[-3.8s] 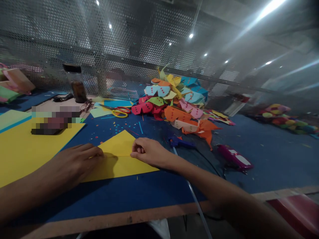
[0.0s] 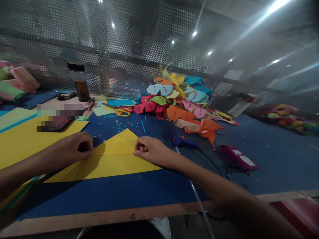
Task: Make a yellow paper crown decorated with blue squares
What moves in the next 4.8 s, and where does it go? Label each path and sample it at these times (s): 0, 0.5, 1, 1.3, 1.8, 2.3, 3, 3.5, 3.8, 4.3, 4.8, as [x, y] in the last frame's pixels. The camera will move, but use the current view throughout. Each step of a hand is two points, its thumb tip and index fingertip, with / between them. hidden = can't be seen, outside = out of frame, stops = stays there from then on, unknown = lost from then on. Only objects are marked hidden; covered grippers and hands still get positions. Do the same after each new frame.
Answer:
left hand: [93, 150]/[86, 153] [90, 150]/[82, 152] [86, 150]/[85, 148] [84, 151]/[83, 150] [86, 145]/[88, 146] [102, 150]/[101, 154] [101, 149]/[100, 154] [102, 150]/[101, 154] [103, 151]/[101, 155] [112, 151]/[106, 156] [111, 151]/[104, 156]

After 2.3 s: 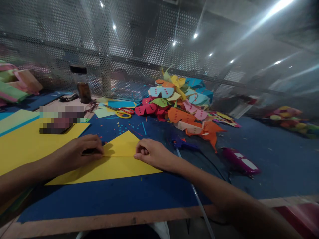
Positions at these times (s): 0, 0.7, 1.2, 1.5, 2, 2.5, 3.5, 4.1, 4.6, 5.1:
left hand: [103, 152]/[102, 156] [102, 150]/[101, 155] [103, 152]/[102, 155] [104, 153]/[102, 156] [113, 153]/[107, 157] [112, 153]/[105, 158] [110, 151]/[108, 154] [108, 153]/[119, 158] [115, 163]/[122, 161] [122, 166]/[124, 164]

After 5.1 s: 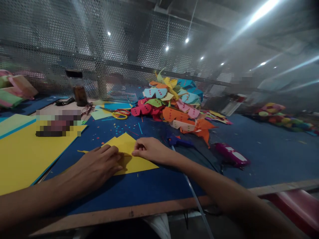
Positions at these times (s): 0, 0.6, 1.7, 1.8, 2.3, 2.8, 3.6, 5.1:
left hand: [120, 164]/[121, 164] [116, 165]/[118, 169] [116, 165]/[122, 167] [116, 165]/[123, 166] [117, 164]/[122, 166] [115, 164]/[123, 163] [115, 163]/[125, 161] [115, 163]/[125, 161]
right hand: [132, 153]/[136, 153] [134, 153]/[137, 153] [138, 154]/[142, 155] [138, 154]/[142, 154] [139, 153]/[143, 154] [140, 154]/[146, 153] [142, 154]/[148, 153] [144, 154]/[151, 153]

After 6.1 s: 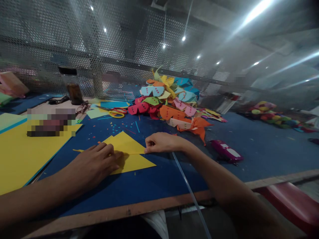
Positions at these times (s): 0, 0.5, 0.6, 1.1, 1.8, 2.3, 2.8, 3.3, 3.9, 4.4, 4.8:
left hand: [111, 161]/[124, 158] [112, 161]/[124, 157] [112, 161]/[124, 157] [112, 161]/[124, 158] [112, 161]/[124, 157] [111, 161]/[125, 157] [111, 161]/[125, 157] [111, 161]/[124, 156] [111, 161]/[121, 162] [113, 171]/[116, 171] [109, 170]/[112, 170]
right hand: [145, 153]/[150, 151] [146, 152]/[151, 152] [146, 152]/[151, 152] [147, 153]/[153, 151] [148, 153]/[153, 151] [150, 153]/[152, 151] [153, 153]/[152, 152] [158, 151]/[152, 153] [133, 151]/[134, 150] [132, 153]/[132, 152] [132, 153]/[132, 152]

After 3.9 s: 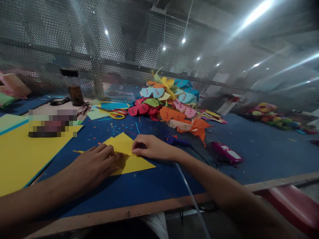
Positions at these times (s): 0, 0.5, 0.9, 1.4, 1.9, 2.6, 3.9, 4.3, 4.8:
left hand: [111, 162]/[121, 163] [113, 172]/[115, 172] [109, 171]/[112, 172] [97, 176]/[105, 174] unknown

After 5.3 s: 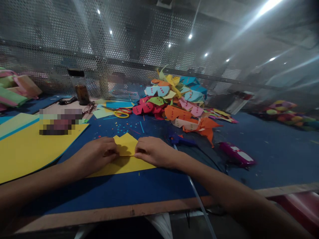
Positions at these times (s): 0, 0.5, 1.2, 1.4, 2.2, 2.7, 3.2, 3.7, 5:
left hand: [116, 152]/[116, 158] [116, 152]/[115, 156] [117, 152]/[116, 155] [117, 152]/[116, 155] [117, 151]/[116, 156] [114, 159]/[122, 160] [112, 158]/[125, 158] [117, 160]/[125, 161] [118, 161]/[125, 160]

